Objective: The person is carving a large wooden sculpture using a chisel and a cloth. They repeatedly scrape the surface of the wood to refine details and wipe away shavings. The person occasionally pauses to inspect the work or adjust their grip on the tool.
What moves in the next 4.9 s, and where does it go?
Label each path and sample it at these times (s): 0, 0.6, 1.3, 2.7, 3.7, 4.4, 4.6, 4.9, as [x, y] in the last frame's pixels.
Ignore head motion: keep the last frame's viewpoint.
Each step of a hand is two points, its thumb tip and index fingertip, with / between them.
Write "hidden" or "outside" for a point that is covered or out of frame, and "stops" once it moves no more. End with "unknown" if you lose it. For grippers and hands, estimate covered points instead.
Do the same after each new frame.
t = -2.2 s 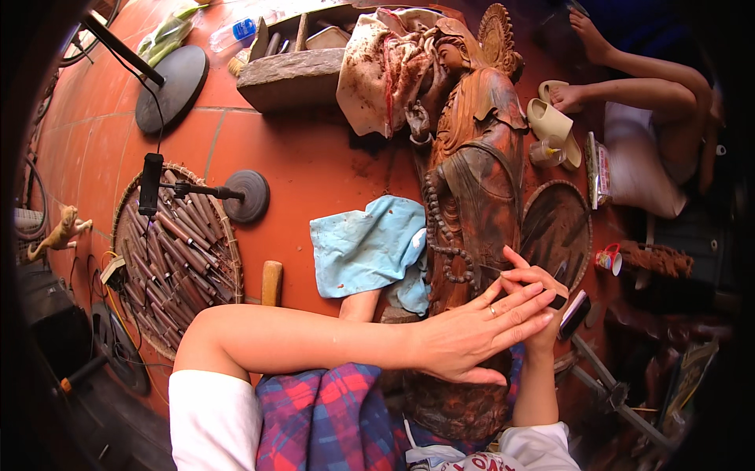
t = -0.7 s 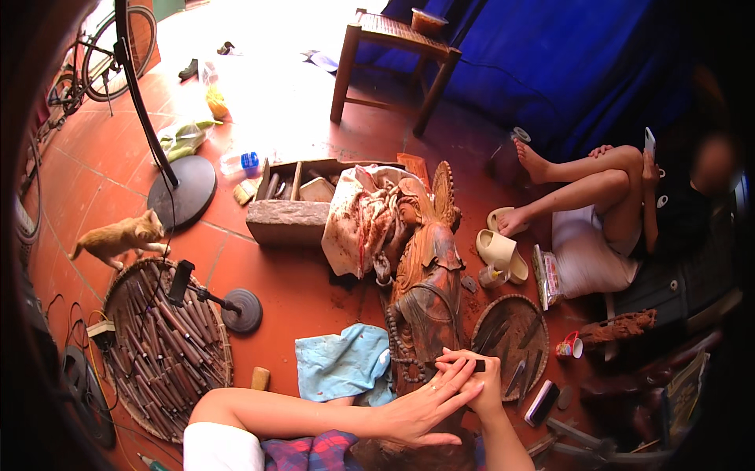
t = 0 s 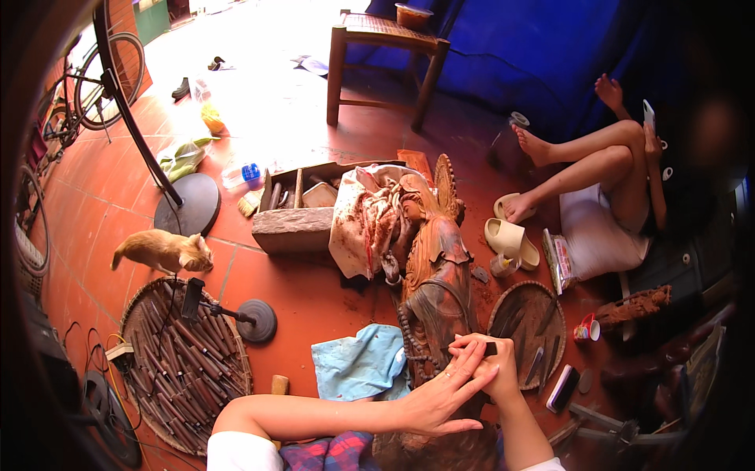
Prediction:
left hand: [480, 425]/[495, 367] [475, 433]/[491, 372] [448, 452]/[474, 427] [496, 402]/[484, 339] [502, 410]/[491, 342] [503, 414]/[495, 343] [503, 419]/[498, 349] [503, 420]/[501, 351]

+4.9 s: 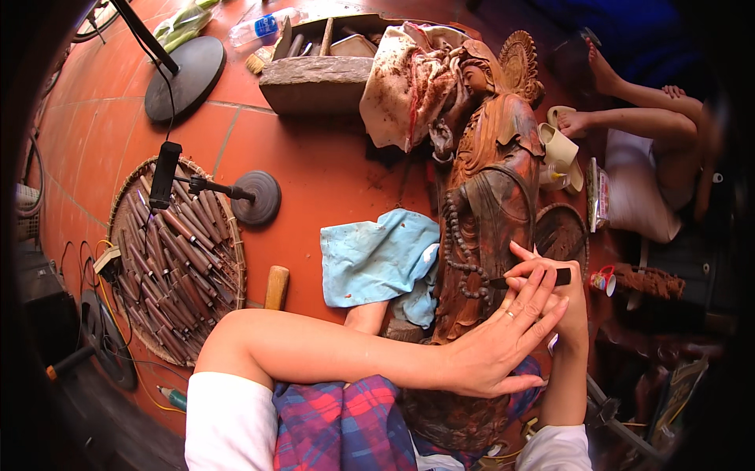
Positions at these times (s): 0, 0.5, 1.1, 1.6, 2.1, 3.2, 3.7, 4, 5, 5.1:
flat dark steel scraper blade: [531, 279] [533, 267] [534, 278] [557, 250] [550, 253] [553, 246] [554, 231] [543, 265] [533, 235] [535, 247]
left hand: [541, 370]/[567, 285] [540, 366]/[568, 284] [527, 372]/[565, 297] [538, 350]/[567, 259] [538, 366]/[560, 269] [531, 357]/[560, 266] [522, 245]/[527, 214] [517, 272]/[524, 239] [497, 256]/[510, 226] [500, 263]/[513, 234]
right hand: [515, 273]/[513, 264] [517, 272]/[516, 262] [518, 279]/[518, 269] [517, 250]/[518, 242] [511, 257]/[512, 250] [514, 258]/[514, 251] [532, 237]/[527, 230] [528, 266]/[519, 261] [513, 244]/[511, 237] [516, 255]/[514, 249]

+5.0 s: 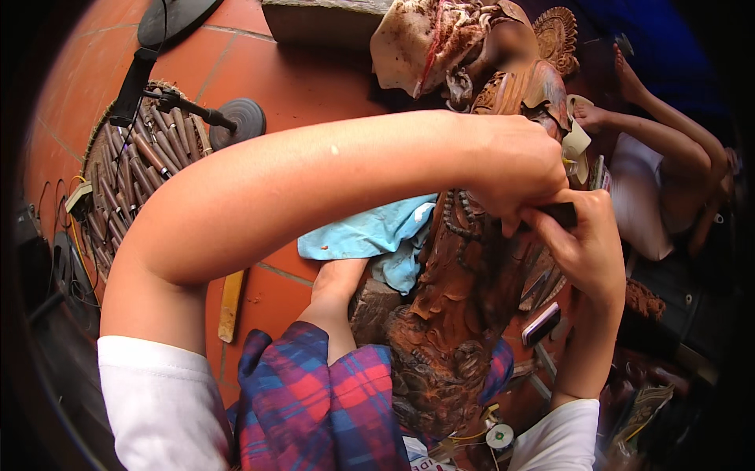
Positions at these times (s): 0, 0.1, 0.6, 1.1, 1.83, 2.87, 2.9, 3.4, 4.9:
flat dark steel scraper blade: [550, 213] [550, 226] [555, 212] [558, 213] [557, 238] [582, 302] [573, 307] [515, 288] hidden
left hand: [505, 228]/[524, 197] [507, 237]/[526, 207] [515, 226]/[532, 198] [517, 227]/[535, 195] [516, 236]/[536, 210] [342, 180]/[347, 148] [329, 197]/[333, 167] [322, 263]/[328, 237] [532, 242]/[534, 224]
right hand: [528, 218]/[527, 209] [530, 231]/[527, 223] [533, 223]/[530, 219] [539, 218]/[532, 215] [538, 240]/[532, 237] [591, 301]/[595, 296] [585, 296]/[589, 292] [516, 284]/[518, 284] [650, 196]/[592, 175]

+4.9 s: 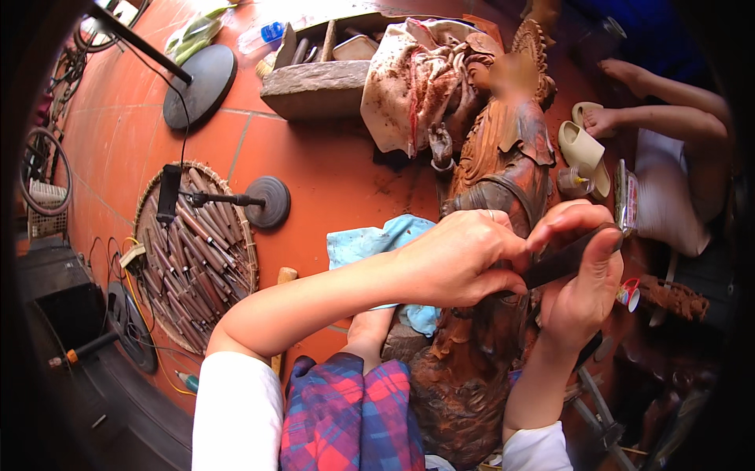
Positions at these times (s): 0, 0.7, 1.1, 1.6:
long dark steel scraper blade: [562, 261] [516, 214] [495, 218] [574, 302]
left hand: [514, 289]/[514, 272] [491, 277]/[538, 190] [487, 254]/[516, 190] [459, 257]/[471, 224]
right hand: [624, 232]/[556, 221] [541, 186]/[492, 212] [519, 176]/[481, 211] [595, 269]/[588, 270]

